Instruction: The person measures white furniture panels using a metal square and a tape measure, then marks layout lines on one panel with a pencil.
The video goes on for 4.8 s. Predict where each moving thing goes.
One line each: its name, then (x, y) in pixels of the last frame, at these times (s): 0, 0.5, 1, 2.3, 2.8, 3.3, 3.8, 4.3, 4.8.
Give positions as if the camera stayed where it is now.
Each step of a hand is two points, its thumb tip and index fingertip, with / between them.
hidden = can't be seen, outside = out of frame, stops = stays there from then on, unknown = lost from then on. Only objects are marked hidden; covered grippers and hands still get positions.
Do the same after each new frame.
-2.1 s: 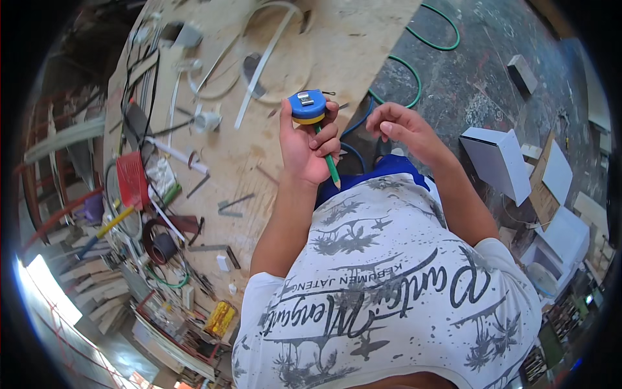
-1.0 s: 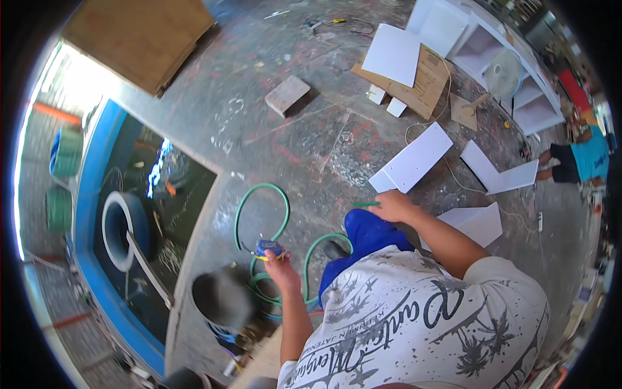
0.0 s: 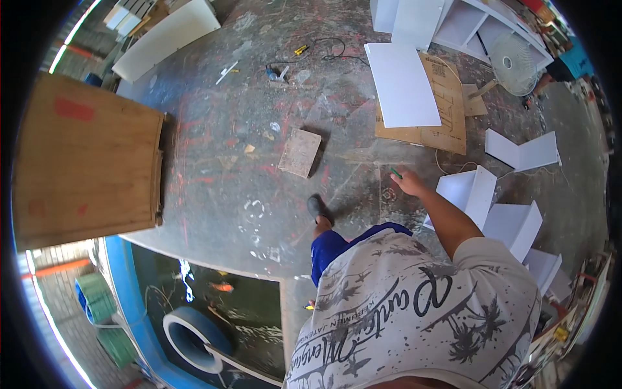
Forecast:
blue and yellow tape measure: (310, 306) (199, 204) (234, 158) (340, 53) hidden hidden hidden hidden (351, 87)
green pencil: (397, 173) (393, 175) (346, 126) (344, 82) (340, 88) (355, 75) (370, 66) (407, 101) (411, 121)
left hand: (306, 298)/(315, 303) (200, 199)/(208, 204) (243, 161)/(239, 164) (333, 51)/(341, 57) (332, 66)/(332, 68) (338, 76)/(344, 77) (343, 94)/(350, 95) (345, 69)/(348, 75) (395, 49)/(391, 53)
right hand: (391, 176)/(402, 182) (385, 179)/(394, 192) (342, 127)/(344, 137) (348, 80)/(346, 87) (343, 88)/(342, 94) (356, 75)/(356, 78) (366, 65)/(367, 68) (407, 97)/(408, 99) (415, 163)/(415, 173)

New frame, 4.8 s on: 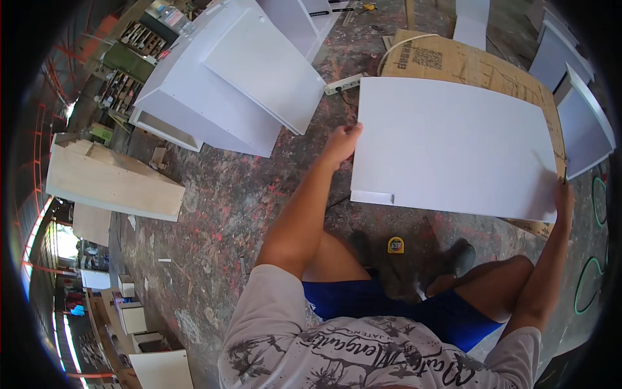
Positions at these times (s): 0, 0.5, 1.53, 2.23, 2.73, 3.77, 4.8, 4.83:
green pencil: (549, 164) (549, 168) (453, 150) (501, 169) (502, 170) (502, 176) (510, 183) (511, 183)
white panel with notched corner: (453, 146) (436, 146) hidden (197, 187) (209, 166) (219, 142) (231, 141) (232, 142)
left hand: (359, 122)/(357, 136) (335, 118)/(338, 130) unknown
right hand: (560, 178)/(563, 181) (547, 170)/(551, 184) (439, 142)/(424, 153) (491, 154)/(476, 160) (491, 156)/(477, 162) (492, 162)/(479, 170) (498, 169)/(485, 176) (499, 169)/(486, 177)

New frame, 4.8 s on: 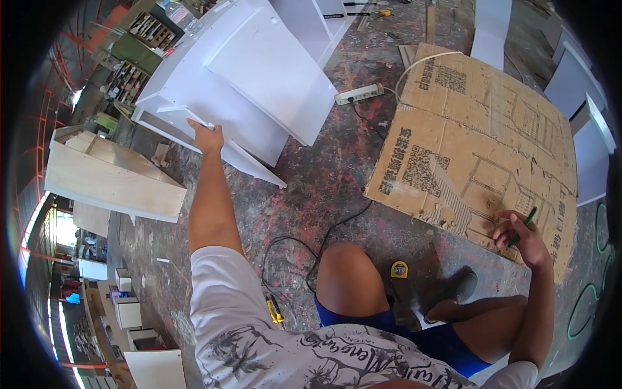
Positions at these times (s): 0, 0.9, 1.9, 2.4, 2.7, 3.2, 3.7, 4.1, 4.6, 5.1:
green pencil: (523, 227) (522, 219) (522, 213) (521, 209) (516, 210) (533, 226) hidden hidden (585, 265) (545, 256)
white panel with notched corner: (233, 154) (218, 143) (208, 146) stops
white panel with pencil lines: (272, 74) (272, 74) (272, 74) (272, 67) (297, 63) (339, 31) (497, 151) (490, 179) (495, 192) (477, 194)
left hand: (218, 126)/(186, 122) (237, 131)/(200, 134) (235, 80)/(220, 65) (232, 57)/(215, 51) (274, 50)/(264, 55) (314, 3)/(296, 6) (538, 243)/(551, 237) (495, 302)/(513, 290) (488, 255)/(506, 255) (456, 267)/(467, 269)
right hand: (513, 212)/(499, 216) (514, 204)/(501, 211) (516, 196)/(503, 203) (511, 194)/(499, 201) (506, 196)/(493, 199) (525, 210)/(504, 210) unknown

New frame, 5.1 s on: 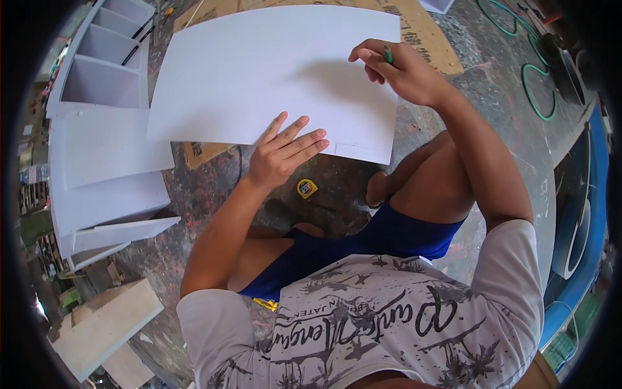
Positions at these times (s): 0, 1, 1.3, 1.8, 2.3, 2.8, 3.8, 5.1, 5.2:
green pencil: (388, 55) (352, 54) (351, 48) (352, 45) (354, 45) (369, 40) (459, 22) (310, 228) (315, 244)
white panel with pencil lines: (277, 78) (268, 104) (268, 105) (270, 110) (266, 106) (280, 109) stops
metal try square: hidden hidden hidden hidden hidden (214, 307) (238, 297) (254, 250) (259, 253)
left hand: (309, 148)/(321, 141) (258, 170)/(251, 147) (258, 168)/(251, 147) (260, 169)/(251, 152) (333, 207)/(330, 203) (354, 275)/(355, 257) (244, 292)/(244, 304) (227, 296)/(233, 281) (227, 300)/(232, 285)
right hand: (365, 54)/(356, 61) (318, 65)/(318, 69) (315, 56)/(316, 62) (317, 51)/(317, 60) (317, 48)/(308, 56) (343, 47)/(342, 49) (438, 23)/(441, 23) (312, 214)/(287, 196) (315, 220)/(294, 208)

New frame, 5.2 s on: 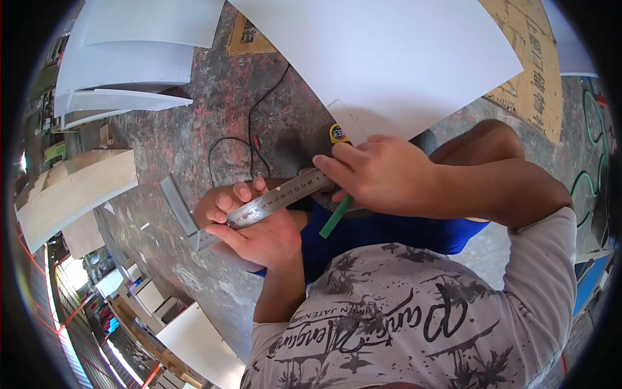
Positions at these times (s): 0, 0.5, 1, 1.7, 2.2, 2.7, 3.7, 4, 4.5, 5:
green pencil: (337, 215) (303, 189) (417, 36) (415, 45) hidden hidden (360, 211) (367, 231) (366, 233) (346, 222)
metal try square: (272, 201) (264, 154) (288, 157) (289, 157) (291, 155) (290, 155) (297, 165) (330, 164) (340, 161) (318, 140)
left hand: (205, 233)/(218, 220) (279, 158)/(279, 139) (284, 166)/(281, 157) (285, 164)/(282, 155) (286, 163)/(283, 153) (286, 163)/(283, 154) (297, 127)/(295, 117) (337, 144)/(339, 135) (331, 153)/(344, 151) (306, 129)/(289, 101)
right hand: (351, 188)/(336, 162) (327, 168)/(328, 153) (398, 40)/(400, 36) (391, 44)/(396, 38) (388, 44)/(395, 38) (387, 44)/(395, 38) (386, 242)/(382, 203) (393, 248)/(405, 214) (386, 248)/(402, 220) (374, 235)/(369, 210)

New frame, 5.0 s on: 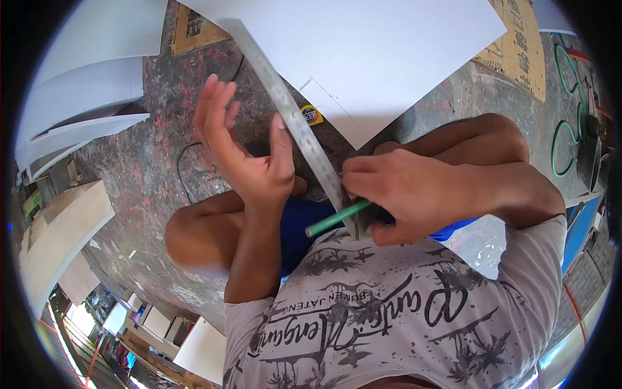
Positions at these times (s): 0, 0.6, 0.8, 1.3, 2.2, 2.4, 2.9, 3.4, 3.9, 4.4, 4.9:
green pencil: (342, 216) (362, 115) (368, 116) (374, 65) (361, 87) (357, 93) (359, 89) (367, 148) (390, 141) (392, 146) (388, 127)
metal try square: (299, 131) (317, 76) (321, 72) (325, 67) (327, 64) (324, 66) (319, 67) (286, 111) (304, 84) (297, 84) (296, 82)
left hand: (278, 119)/(253, 89) (363, 173)/(354, 138) (368, 175)/(369, 145) (377, 161)/(378, 142) (369, 161)/(367, 137) (366, 162)/(371, 143) (359, 169)/(362, 150) (378, 177)/(357, 148) (386, 175)/(313, 99) (383, 161)/(327, 99) (373, 153)/(324, 98)
right hand: (376, 226)/(366, 199) (375, 162)/(381, 140) (382, 148)/(392, 130) (385, 86)/(397, 71) (379, 101)/(364, 73) (375, 103)/(353, 71) (371, 105)/(357, 70) (390, 175)/(372, 136) (419, 138)/(412, 116) (414, 137)/(397, 111) (413, 142)/(382, 92)

